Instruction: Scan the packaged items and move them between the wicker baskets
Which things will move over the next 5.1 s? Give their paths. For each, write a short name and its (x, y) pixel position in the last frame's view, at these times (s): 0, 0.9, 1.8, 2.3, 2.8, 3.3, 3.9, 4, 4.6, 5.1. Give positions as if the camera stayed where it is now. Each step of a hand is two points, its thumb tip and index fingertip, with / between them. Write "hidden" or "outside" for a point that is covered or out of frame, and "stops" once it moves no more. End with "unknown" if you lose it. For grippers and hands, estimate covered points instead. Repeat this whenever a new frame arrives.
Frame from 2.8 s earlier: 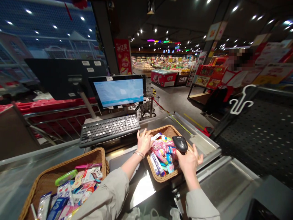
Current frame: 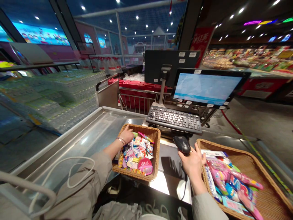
black handheld barcode scanner: (183, 145) (185, 147) (186, 145) (187, 146) (188, 147) (185, 149) (182, 148) (183, 149) (185, 149) (200, 153)
small blue candy pack: hidden hidden (151, 134) (160, 133) (168, 134) (172, 134) (172, 134) (172, 134) (175, 135) (185, 136)
left hand: (134, 139)/(134, 140) (141, 144)/(142, 142) (146, 135)/(148, 133) (156, 135)/(156, 132) (163, 135)/(164, 132) (168, 136)/(168, 133) (168, 136)/(168, 133) (168, 136)/(168, 133) (170, 136)/(171, 133) (179, 136)/(180, 134)
right hand: (180, 149)/(182, 148) (182, 151)/(184, 150) (184, 150)/(184, 149) (185, 152)/(186, 148) (188, 153)/(188, 148) (185, 155)/(185, 150) (184, 156)/(183, 150) (183, 156)/(182, 150) (185, 156)/(184, 150) (198, 159)/(198, 153)

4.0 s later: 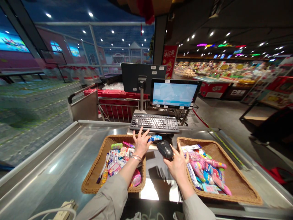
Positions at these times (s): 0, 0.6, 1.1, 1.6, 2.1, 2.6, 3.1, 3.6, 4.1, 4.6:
black handheld barcode scanner: (165, 150) (167, 150) (179, 150) (194, 154) (212, 161) (221, 167) (228, 170) (222, 164) (195, 150) (173, 146)
small blue candy pack: (155, 138) (157, 138) (166, 138) (178, 141) (189, 147) (196, 150) (196, 150) (196, 149) hidden hidden
left hand: (152, 141)/(152, 138) (154, 140)/(154, 137) (161, 139)/(162, 136) (173, 142)/(173, 138) (183, 146)/(184, 143) (190, 149)/(193, 147) (190, 151)/(193, 149) (192, 150)/(192, 141) (169, 147)/(168, 136) (145, 147)/(143, 138)
right hand: (166, 157)/(165, 151) (168, 156)/(167, 151) (178, 157)/(178, 151) (192, 158)/(194, 155) (208, 165)/(210, 164) (217, 170)/(219, 169) (224, 173)/(224, 173) (217, 166)/(221, 166) (192, 154)/(194, 154) (171, 151)/(173, 151)

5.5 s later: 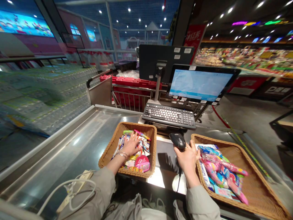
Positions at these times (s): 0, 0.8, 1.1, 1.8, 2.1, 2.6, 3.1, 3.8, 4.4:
small pink candy pack: hidden hidden hidden (136, 146) (136, 146) (136, 148) (135, 144) (144, 134) (156, 131)
left hand: (140, 148)/(141, 139) (143, 169)/(138, 164) (143, 169)/(139, 165) (134, 144)/(133, 144) (131, 144)/(132, 142) (132, 153)/(134, 148) (132, 146)/(133, 145) (141, 136)/(143, 133) (151, 132)/(154, 129)

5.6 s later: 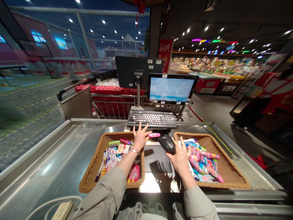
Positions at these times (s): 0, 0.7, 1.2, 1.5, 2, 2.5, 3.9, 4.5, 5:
black handheld barcode scanner: (167, 144) (166, 146) (166, 145) (166, 146) (168, 147) (178, 147) (220, 152) (222, 153) (208, 146)
small pink candy pack: (154, 135) (155, 135) (155, 135) (155, 135) (156, 136) (164, 136) (196, 144) hidden hidden
left hand: (149, 136)/(152, 133) (149, 136)/(153, 132) (150, 136)/(153, 133) (150, 136)/(153, 133) (151, 136)/(154, 133) (158, 137)/(161, 133) (190, 145)/(193, 142) (197, 155)/(203, 147) (189, 146)/(187, 135)
right hand: (168, 151)/(167, 148) (168, 153)/(166, 148) (168, 154)/(165, 147) (168, 154)/(166, 149) (170, 154)/(168, 149) (178, 154)/(177, 150) (218, 156)/(218, 155) (220, 157)/(220, 155) (205, 149)/(206, 148)

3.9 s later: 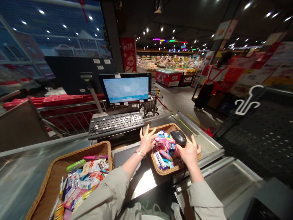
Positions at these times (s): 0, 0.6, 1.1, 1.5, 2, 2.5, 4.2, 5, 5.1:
black handheld barcode scanner: (179, 138) (181, 138) (169, 136) (151, 137) (133, 141) (128, 144) hidden (124, 146) (124, 146)
left hand: (156, 140)/(159, 136) (164, 146)/(167, 138) (155, 141)/(153, 132) (136, 145)/(132, 136) (108, 156)/(104, 148) (97, 169)/(94, 160) (92, 184)/(88, 187) (95, 189)/(88, 183) (93, 189)/(87, 183)
right hand: (177, 143)/(178, 141) (179, 143)/(180, 141) (167, 140)/(169, 139) (150, 141)/(151, 140) (132, 148)/(134, 144) (127, 151)/(129, 148) unknown

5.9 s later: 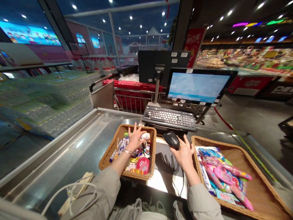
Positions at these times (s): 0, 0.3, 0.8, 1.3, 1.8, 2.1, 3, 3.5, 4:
black handheld barcode scanner: (172, 140) (171, 141) (168, 143) (167, 143) (167, 143) (170, 144) (196, 149) (218, 156) (235, 165)
white egg-shaped candy: (146, 136) (151, 134) (155, 133) (156, 133) (156, 133) (158, 133) (178, 136) (189, 139) (200, 145)
left hand: (145, 141)/(146, 133) (150, 138)/(152, 130) (154, 137)/(155, 129) (155, 137)/(156, 129) (155, 137)/(156, 129) (158, 136)/(158, 129) (177, 141)/(179, 131) (188, 145)/(190, 135) (199, 151)/(202, 141)
right hand: (172, 146)/(172, 141) (172, 148)/(172, 144) (171, 150)/(169, 146) (170, 150)/(168, 146) (171, 151)/(168, 145) (174, 151)/(171, 145) (195, 156)/(194, 151) (213, 162)/(215, 160) (230, 171)/(232, 169)

